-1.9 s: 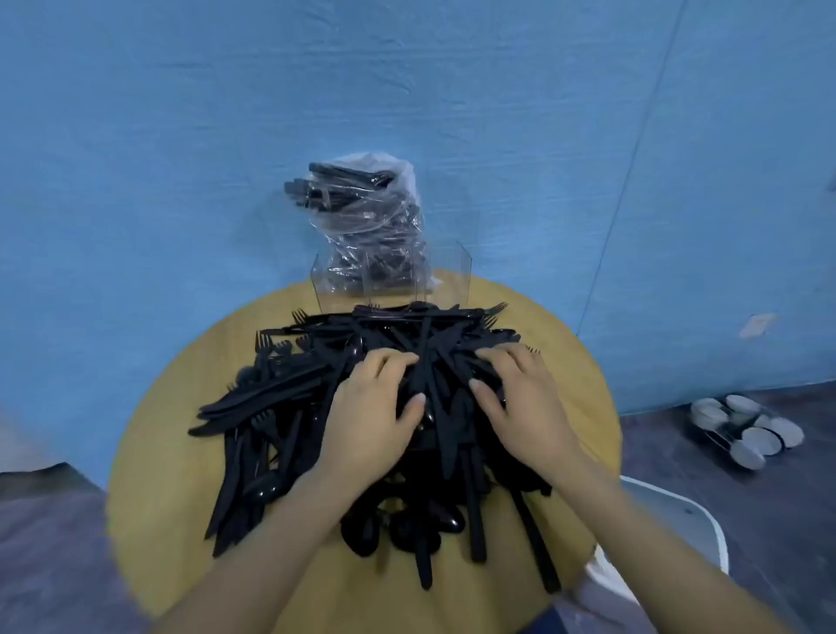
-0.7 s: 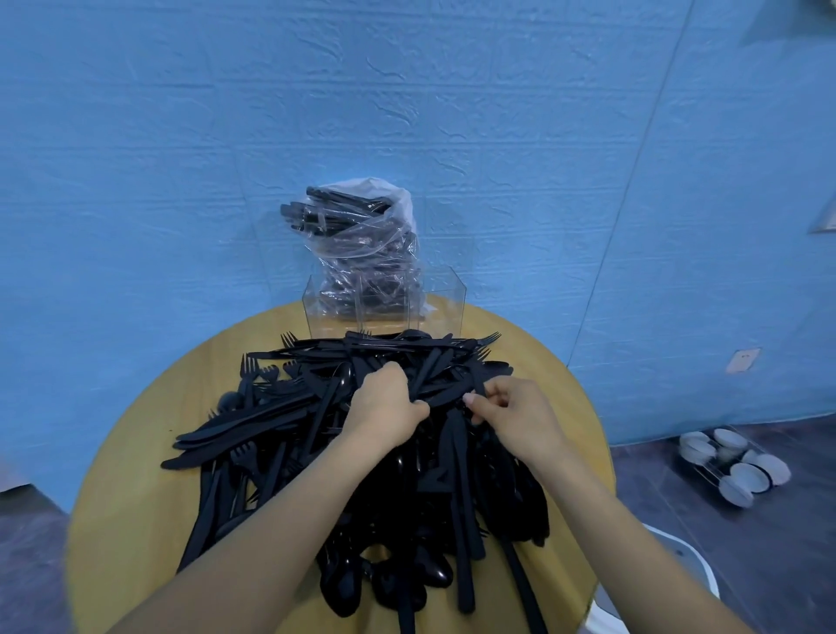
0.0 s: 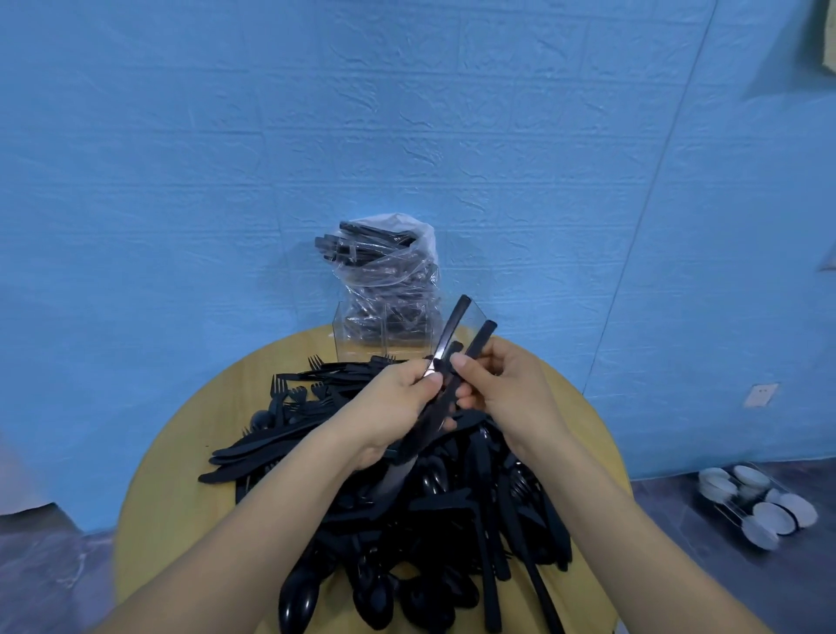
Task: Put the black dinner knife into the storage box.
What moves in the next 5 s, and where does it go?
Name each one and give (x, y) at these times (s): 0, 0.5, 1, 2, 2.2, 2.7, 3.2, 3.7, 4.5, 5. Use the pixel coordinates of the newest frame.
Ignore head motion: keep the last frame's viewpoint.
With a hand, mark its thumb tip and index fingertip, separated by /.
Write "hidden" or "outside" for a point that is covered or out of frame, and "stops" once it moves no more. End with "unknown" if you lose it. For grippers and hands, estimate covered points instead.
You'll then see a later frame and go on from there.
bunch of black plastic knives: (425, 392) (446, 406) (465, 406) (441, 390) (423, 415) (385, 453) (396, 452) (438, 440) (438, 428) (434, 459)
black plastic knife: (447, 390) (469, 390) (488, 387) hidden hidden hidden hidden hidden hidden hidden
black plastic knife: (485, 549) (485, 549) (485, 549) (485, 549) (485, 549) (480, 540) (492, 531) (470, 431) hidden hidden
left hand: (441, 374)/(461, 390) (453, 397)/(478, 412) (463, 394)/(487, 413) (438, 393)/(446, 395) (416, 391)/(431, 395) (387, 436)/(406, 433) (397, 430)/(414, 434) (442, 432)/(465, 435) (443, 432)/(461, 436) (437, 431)/(459, 440)
right hand: (452, 355)/(453, 361) (472, 357)/(490, 341) (502, 349)/(509, 348) (480, 408)/(475, 417) (459, 425)/(451, 435) (461, 476)/(487, 469) (472, 483)/(499, 486) (461, 414)/(478, 436) (449, 453)/(442, 400) (436, 415)/(434, 409)

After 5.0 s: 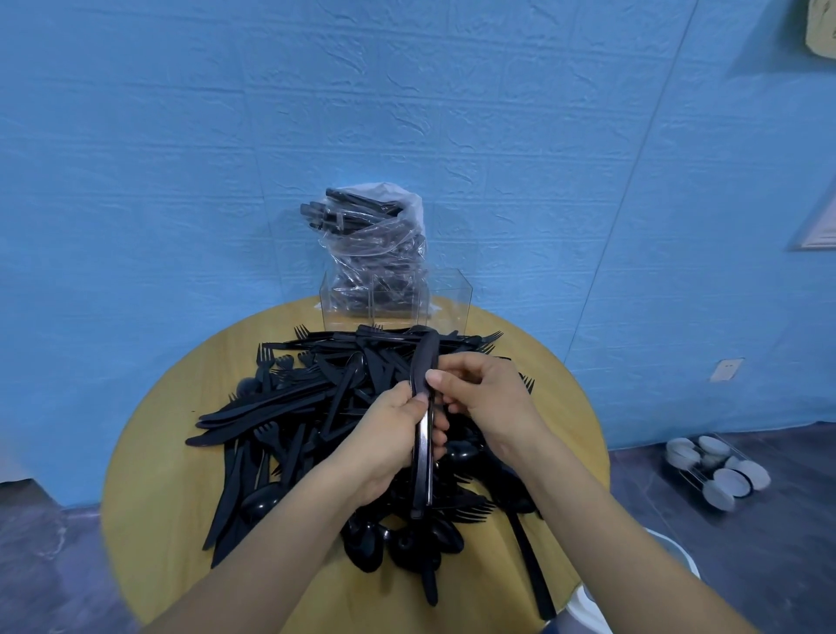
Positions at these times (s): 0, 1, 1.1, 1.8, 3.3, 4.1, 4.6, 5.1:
bunch of black plastic knives: (423, 418) (395, 374) (383, 362) (387, 359) (413, 362) (365, 353) (401, 320) (420, 359)
black plastic knife: hidden hidden (429, 371) (428, 372) (422, 351) hidden hidden hidden
black plastic knife: hidden hidden hidden hidden hidden (424, 342) (427, 321) (432, 348)
left hand: (426, 392)/(447, 401) (392, 381)/(415, 379) (378, 368)/(400, 365) (379, 365)/(397, 375) (417, 344)/(437, 332) (361, 344)/(377, 333) (397, 317)/(417, 303) (425, 345)/(445, 330)
right hand: (425, 376)/(423, 371) (440, 341)/(443, 316) (472, 349)/(472, 334) (444, 352)/(456, 342) (430, 281)/(448, 300) (451, 305)/(448, 301) (430, 269)/(446, 278) (437, 289)/(453, 297)

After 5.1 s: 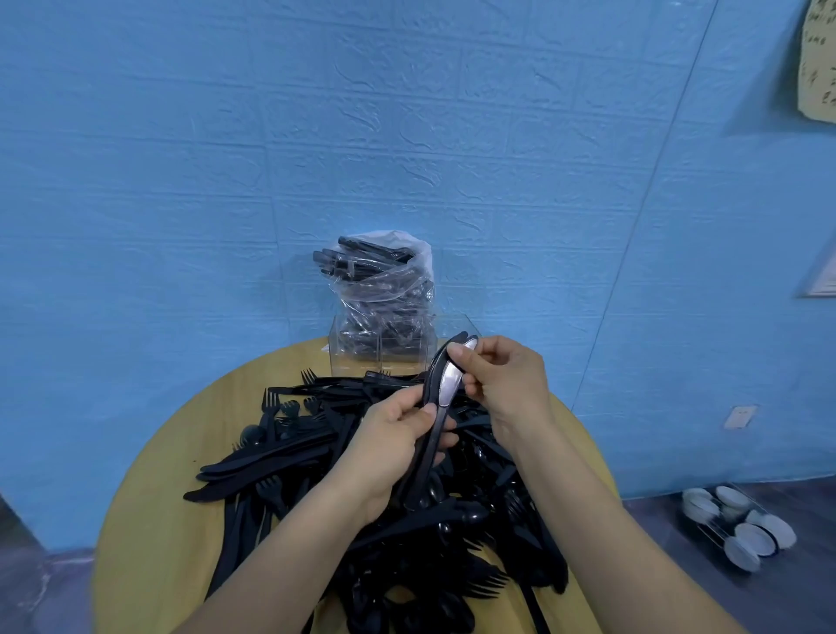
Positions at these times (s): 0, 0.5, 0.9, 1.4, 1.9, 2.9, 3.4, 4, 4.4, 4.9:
bunch of black plastic knives: (430, 416) (443, 434) (427, 409) (419, 400) (417, 404) (424, 404) (428, 400) (429, 396) (421, 400) (446, 435)
black plastic knife: hidden hidden (468, 426) (459, 427) (465, 433) (452, 441) (464, 417) (484, 410) (489, 427) (493, 426)
left hand: (434, 401)/(455, 387) (447, 419)/(475, 403) (428, 419)/(447, 404) (419, 406)/(432, 392) (418, 406)/(432, 392) (423, 415)/(442, 393) (431, 412)/(447, 376) (431, 411)/(447, 374) (427, 411)/(440, 383) (458, 439)/(478, 427)
right hand: (447, 344)/(464, 352) (456, 363)/(458, 365) (490, 385)/(483, 392) (500, 421)/(486, 407) (484, 450)/(482, 433) (465, 440)/(446, 415) (477, 410)/(474, 383) (513, 384)/(525, 363) (509, 381)/(505, 373) (514, 375)/(500, 353)

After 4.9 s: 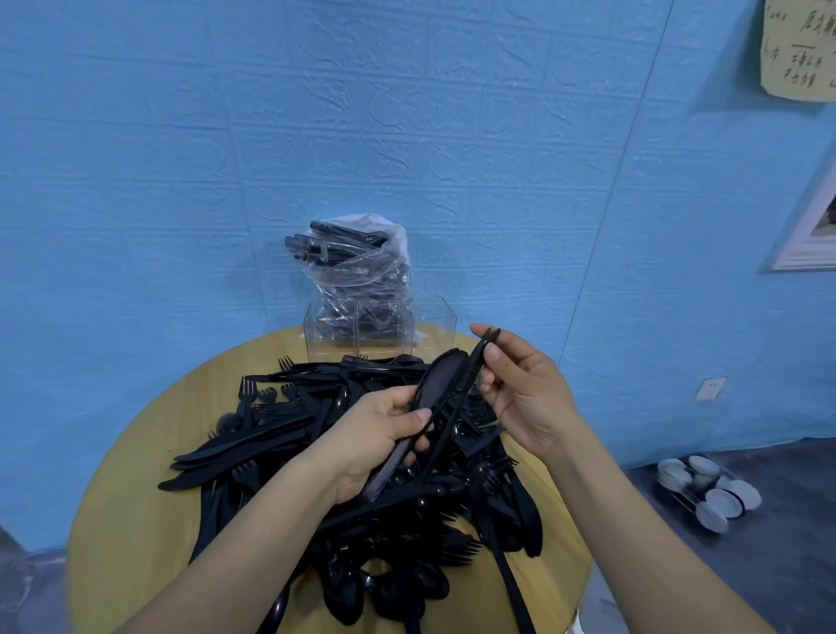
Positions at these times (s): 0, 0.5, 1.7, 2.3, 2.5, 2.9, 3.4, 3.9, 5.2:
bunch of black plastic knives: (418, 412) (425, 406) (443, 412) (415, 461) (413, 452) (432, 455) (434, 435) (371, 288) (341, 321)
black plastic knife: (460, 399) (443, 402) hidden hidden hidden hidden hidden hidden hidden
black plastic knife: (496, 556) (496, 556) (496, 556) (495, 553) (492, 517) (449, 451) hidden hidden hidden
left hand: (430, 415)/(449, 403) (441, 409)/(451, 382) (444, 415)/(464, 409) (425, 450)/(437, 454) (425, 447)/(444, 439) (450, 440)/(464, 415) (450, 414)/(468, 410) (311, 300)/(324, 301) (408, 404)/(413, 385)
right hand: (481, 350)/(469, 329) (460, 345)/(470, 349) (453, 378)/(455, 372) (472, 494)/(485, 477) (466, 450)/(476, 445) (458, 388)/(471, 389) (438, 372)/(446, 377) (399, 263)/(399, 267) (487, 398)/(485, 392)

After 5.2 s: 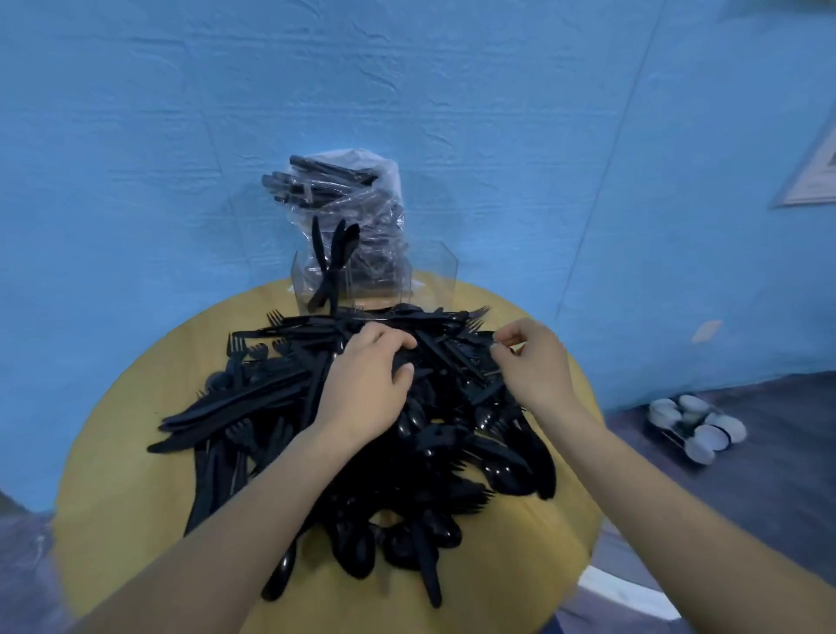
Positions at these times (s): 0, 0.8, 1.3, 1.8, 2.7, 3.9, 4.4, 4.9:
small bunch of black plastic knives: hidden (537, 417) (571, 391) (571, 389) (567, 352) (497, 358) (463, 396) (464, 406)
left hand: (412, 355)/(416, 334) (496, 439)/(499, 412) (521, 441)/(549, 440) (510, 447)/(526, 440) (515, 322)/(524, 304) (495, 306)/(503, 301) (452, 408)/(484, 411) (454, 411)/(484, 411)
right hand: (496, 345)/(493, 339) (545, 445)/(561, 451) (587, 395)/(590, 398) (592, 398)/(582, 398) (584, 376)/(574, 360) (508, 322)/(514, 320) (528, 443)/(545, 445) (529, 467)/(538, 467)

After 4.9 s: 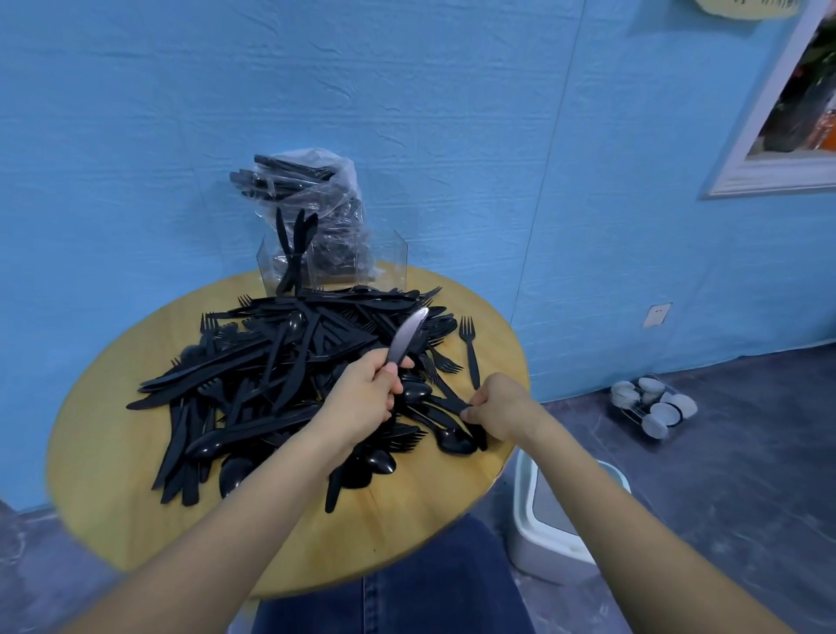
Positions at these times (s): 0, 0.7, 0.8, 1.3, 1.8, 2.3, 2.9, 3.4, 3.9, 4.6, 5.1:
small bunch of black plastic knives: (396, 353) (402, 354) (402, 355) (406, 349) (436, 317) (372, 329) (396, 321) (407, 343) (415, 347) (375, 369) (390, 351)
black plastic knife: (455, 401) (460, 412) (466, 416) (479, 410) (475, 366) (398, 330) (412, 320) hidden hidden hidden hidden
black plastic knife: hidden hidden hidden hidden hidden hidden hidden hidden hidden (435, 403) (463, 369)
left hand: (388, 357)/(413, 356) (394, 358)/(417, 356) (394, 358)/(418, 356) (399, 351)/(423, 351) (429, 318)/(445, 328) (365, 333)/(375, 352) (387, 320)/(402, 332) (407, 323)/(436, 315) (412, 350)/(437, 346) (370, 374)/(395, 358) (386, 356)/(409, 342)
right hand: (460, 410)/(469, 412) (461, 427)/(474, 423) (469, 428)/(478, 425) (499, 431)/(505, 419) (497, 376)/(487, 362) (429, 304)/(413, 307) (414, 300)/(423, 302) (428, 290)/(444, 284) (423, 311)/(430, 287) (458, 404)/(456, 400) (501, 340)/(500, 339)

